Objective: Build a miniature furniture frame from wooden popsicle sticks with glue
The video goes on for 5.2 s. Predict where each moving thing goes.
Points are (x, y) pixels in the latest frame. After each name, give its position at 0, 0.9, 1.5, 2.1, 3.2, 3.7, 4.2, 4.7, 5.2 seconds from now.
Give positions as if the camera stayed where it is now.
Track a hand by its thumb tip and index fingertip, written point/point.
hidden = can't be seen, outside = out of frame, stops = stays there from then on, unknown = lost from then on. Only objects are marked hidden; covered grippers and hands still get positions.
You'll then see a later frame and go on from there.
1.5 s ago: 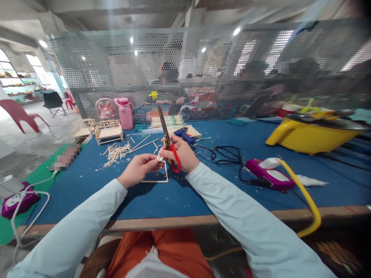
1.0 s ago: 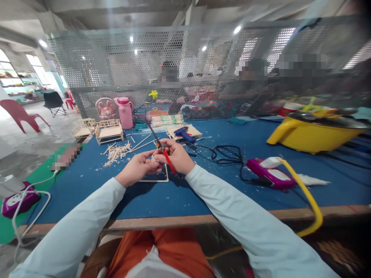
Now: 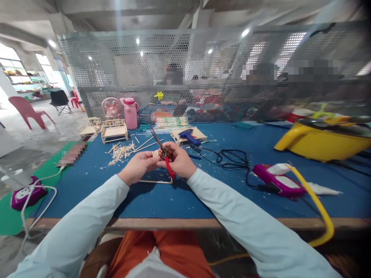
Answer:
red and yellow handled scissors: (164, 153) (174, 143) (170, 146) (169, 147) (172, 157) (172, 157) (172, 158) stops
bunch of short wooden sticks: (155, 154) (165, 161) (162, 164) (159, 158) (157, 158) (157, 156) (159, 157) hidden hidden
left hand: (164, 158)/(163, 159) (165, 171)/(165, 170) (166, 167)/(162, 172) (168, 162)/(166, 154) (165, 160)/(164, 156) (164, 159)/(165, 157) (163, 162)/(166, 158) (166, 161)/(167, 159) (164, 162)/(166, 161)
right hand: (158, 165)/(161, 150) (163, 155)/(170, 143) (162, 161)/(167, 146) (160, 158)/(166, 145) (177, 163)/(166, 154) (178, 164)/(165, 153) (177, 165)/(165, 155) (174, 166)/(167, 159) (177, 165)/(167, 158)

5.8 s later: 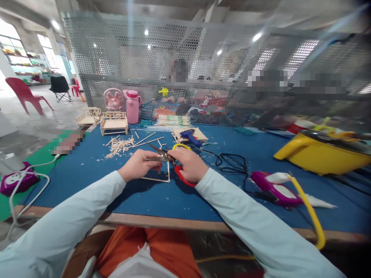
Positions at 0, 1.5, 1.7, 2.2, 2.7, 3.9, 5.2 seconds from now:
red and yellow handled scissors: (172, 158) (171, 158) (171, 159) (172, 158) (169, 159) (190, 159) (190, 159)
left hand: (165, 163)/(165, 165) (165, 162)/(167, 159) (163, 163)/(166, 161) (164, 160)/(163, 160) (165, 162)/(164, 164) (163, 154)/(162, 147) (164, 159)/(167, 162)
right hand: (175, 165)/(166, 157) (175, 165)/(165, 154) (175, 166)/(164, 157) (175, 163)/(164, 158) (172, 166)/(163, 158) (165, 163)/(165, 140) (159, 162)/(155, 151)

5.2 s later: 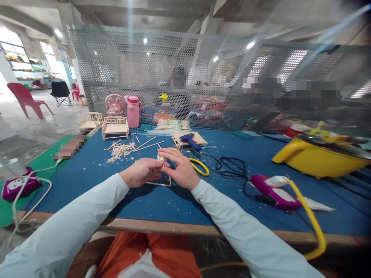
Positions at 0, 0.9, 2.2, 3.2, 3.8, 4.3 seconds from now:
bunch of short wooden sticks: (161, 159) (162, 161) (158, 154) stops
left hand: (166, 163)/(168, 166) (169, 165)/(170, 169) (163, 159)/(154, 140) (162, 156)/(161, 161) (163, 153)/(160, 156) (164, 154)/(161, 157)
right hand: (160, 167)/(156, 155) (162, 169)/(157, 159) (155, 162)/(154, 152) (155, 162)/(152, 151) (158, 162)/(160, 140) (158, 163)/(158, 144)

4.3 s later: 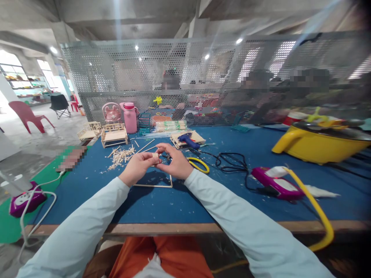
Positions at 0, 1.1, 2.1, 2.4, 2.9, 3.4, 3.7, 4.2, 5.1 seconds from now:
red and yellow handled scissors: hidden hidden hidden hidden (181, 160) (170, 160) (170, 161) (171, 162) (172, 164)
bunch of short wooden sticks: (155, 155) (157, 161) (160, 163) (158, 162) (156, 160) (155, 162) (157, 161) (159, 162) (161, 162)
left hand: (162, 156)/(160, 160) (160, 162)/(154, 142) (165, 166)/(163, 156) (166, 166)/(163, 157) (164, 162)/(161, 161) (162, 163)/(161, 161) (159, 168)/(163, 162) (163, 166)/(166, 165) (167, 170)/(167, 172)
right hand: (157, 166)/(156, 147) (156, 161)/(156, 162) (157, 161)/(159, 163) (157, 159)/(158, 161) (189, 172)/(182, 160) (176, 167)/(164, 158) (180, 168)/(164, 157) (182, 170)/(164, 158) (177, 168)/(164, 160)

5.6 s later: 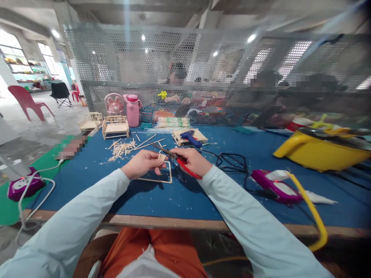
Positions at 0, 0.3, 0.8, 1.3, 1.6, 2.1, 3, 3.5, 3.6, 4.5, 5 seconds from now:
red and yellow handled scissors: (176, 158) (174, 155) (172, 157) (179, 148) (199, 171) (207, 166) (208, 181) stops
bunch of short wooden sticks: (162, 158) (158, 155) (161, 155) (155, 150) (154, 149) (156, 150) (160, 154) (162, 158) (167, 155) (167, 179) (133, 176)
rectangular wooden stick frame: (155, 171) (155, 171) (155, 171) (155, 171) (155, 171) (155, 171) (155, 171) (155, 171) (155, 171) (134, 147) (118, 140)
left hand: (168, 164)/(168, 163) (165, 157)/(165, 158) (162, 161)/(166, 162) (161, 152)/(161, 151) (159, 152)/(160, 147) (162, 153)/(161, 147) (166, 158)/(165, 147) (168, 160)/(169, 151) (162, 151)/(162, 147) (130, 151)/(128, 156) (110, 153)/(108, 156)
right hand: (177, 161)/(167, 156) (177, 160)/(167, 151) (180, 166)/(166, 153) (177, 154)/(176, 144) (201, 176)/(202, 171) (213, 176)/(212, 173) (160, 162)/(157, 151) (164, 164)/(155, 156) (166, 159)/(162, 149) (167, 179)/(163, 180) (135, 174)/(133, 176)

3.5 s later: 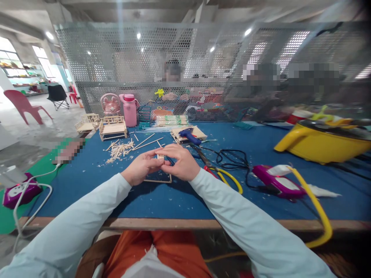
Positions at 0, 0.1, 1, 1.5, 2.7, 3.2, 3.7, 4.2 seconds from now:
bunch of short wooden sticks: (161, 157) (165, 154) (167, 178) (132, 177) (181, 159) (162, 142) (171, 144) (173, 152)
rectangular wooden stick frame: (155, 172) (155, 172) (132, 147) (114, 141) (143, 167) (135, 166) (155, 176) (160, 177)
left hand: (167, 159)/(167, 149) (160, 150)/(161, 146) (127, 152)/(125, 157) (106, 155)/(105, 158) (135, 179)/(135, 179) (124, 178)/(126, 179) (146, 184)/(149, 186) (156, 186)/(157, 190)
right hand: (162, 163)/(153, 156) (164, 158)/(160, 148) (166, 179)/(163, 179) (134, 174)/(131, 177) (180, 163)/(176, 162) (158, 139)/(159, 139) (168, 139)/(168, 141) (170, 152)/(169, 151)

